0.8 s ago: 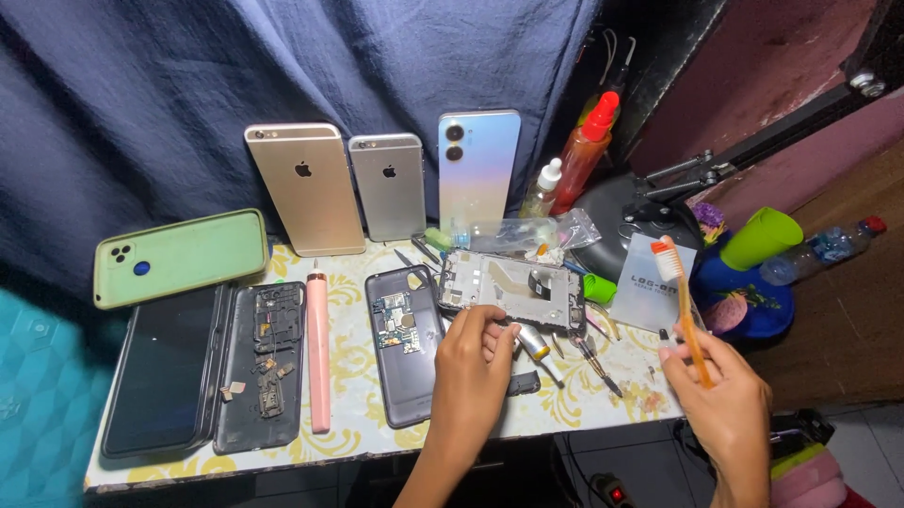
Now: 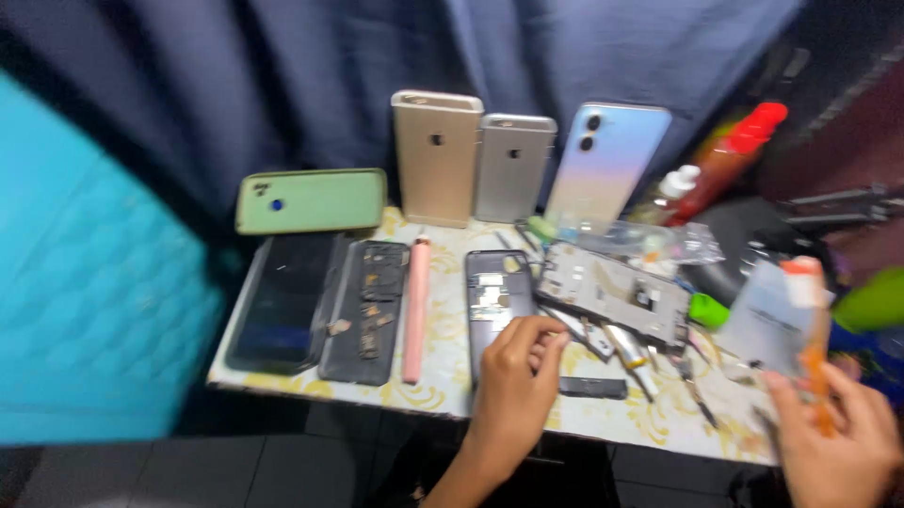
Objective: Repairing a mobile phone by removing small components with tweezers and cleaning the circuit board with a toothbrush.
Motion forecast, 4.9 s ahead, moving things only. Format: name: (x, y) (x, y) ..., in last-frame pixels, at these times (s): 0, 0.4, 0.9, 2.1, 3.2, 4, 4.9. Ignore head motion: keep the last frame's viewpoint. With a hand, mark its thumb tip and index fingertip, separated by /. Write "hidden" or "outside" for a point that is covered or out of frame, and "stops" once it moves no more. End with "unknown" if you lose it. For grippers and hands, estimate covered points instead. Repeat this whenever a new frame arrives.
orange toothbrush: (816, 349) (727, 355) (681, 343) (666, 343) (530, 397) (511, 393) (499, 384)
small blue phone circuit board: (490, 296) (490, 296) (490, 296) (503, 285) (476, 334) stops
left hand: (561, 338)/(565, 336) (408, 331)/(415, 312) (382, 350)/(364, 342) (512, 298)/(503, 260) (450, 296)/(499, 282) (445, 301)/(489, 278) (441, 303)/(494, 286)
right hand: (774, 374)/(809, 362) (710, 341)/(706, 340) (670, 350)/(688, 340) (663, 354)/(675, 342) (545, 437)/(537, 395) (533, 418)/(522, 397) (532, 414)/(511, 389)

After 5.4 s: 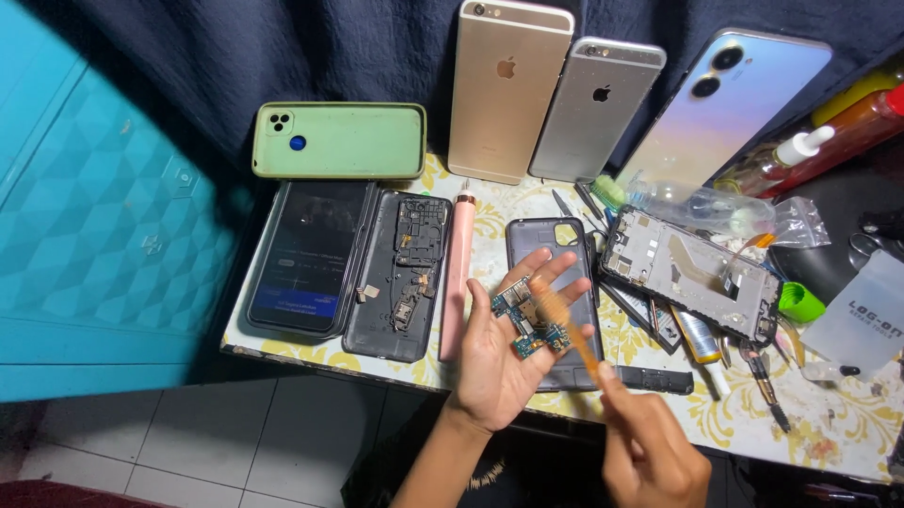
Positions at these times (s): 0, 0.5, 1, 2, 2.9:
orange toothbrush: (585, 351) (590, 346) (555, 373) (585, 371) (616, 362)
right hand: (606, 398)/(592, 373) (614, 388)/(597, 361) (604, 406)/(576, 374) (629, 408)/(607, 381) (603, 407)/(623, 364)

